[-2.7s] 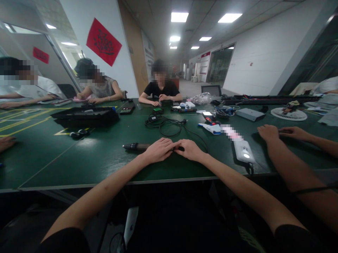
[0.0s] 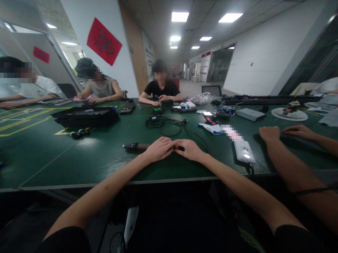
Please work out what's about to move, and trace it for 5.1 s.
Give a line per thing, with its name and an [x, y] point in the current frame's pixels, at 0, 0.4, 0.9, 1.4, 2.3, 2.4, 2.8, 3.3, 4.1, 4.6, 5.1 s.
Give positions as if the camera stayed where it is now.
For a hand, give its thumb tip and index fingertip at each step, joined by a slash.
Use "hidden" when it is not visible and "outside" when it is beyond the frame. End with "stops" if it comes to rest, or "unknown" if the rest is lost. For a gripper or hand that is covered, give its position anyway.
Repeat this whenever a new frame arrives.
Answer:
electric screwdriver: [146, 148] [146, 148] [146, 147] [143, 147] [72, 157] [72, 157] [86, 155] [139, 145] [144, 144] [147, 147] [149, 147]
black power cable: [170, 127] [170, 127] [170, 128] [169, 127] [162, 126] [162, 127] [165, 127] [169, 127] stops
left hand: [172, 150]/[180, 140] [173, 151]/[180, 140] [171, 149]/[180, 140] [168, 144]/[175, 136] [105, 137]/[102, 134] [107, 136]/[104, 135] [138, 135]/[137, 135] [166, 153]/[170, 153] [163, 149]/[166, 141] [167, 151]/[169, 144] [172, 152]/[172, 148]
right hand: [176, 150]/[177, 150] [175, 150]/[176, 150] [175, 151]/[175, 150] [177, 147]/[177, 146] [180, 144]/[178, 144] [180, 145]/[178, 144] [179, 145]/[177, 145] [175, 153]/[173, 152] [181, 150]/[183, 151] [176, 151]/[175, 151] [178, 150]/[178, 150]

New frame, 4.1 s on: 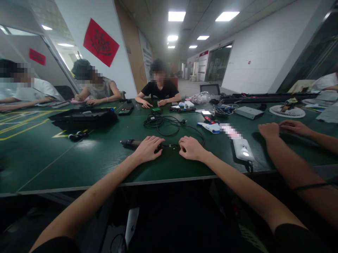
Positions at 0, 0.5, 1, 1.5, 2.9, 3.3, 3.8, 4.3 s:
left hand: [162, 149]/[165, 141] [166, 151]/[168, 144] [171, 152]/[172, 147] stops
right hand: [181, 149]/[182, 150] [175, 151]/[174, 151] [177, 150]/[177, 150] [177, 151]/[179, 152] [175, 150]/[178, 150] stops

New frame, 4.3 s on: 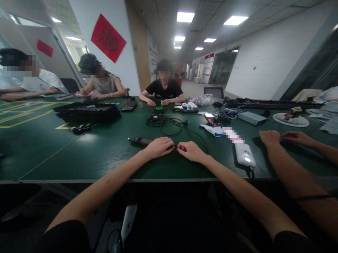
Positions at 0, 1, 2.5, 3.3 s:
left hand: [173, 149]/[174, 146] [174, 149]/[178, 145] [174, 149]/[181, 142] [174, 149]/[181, 142]

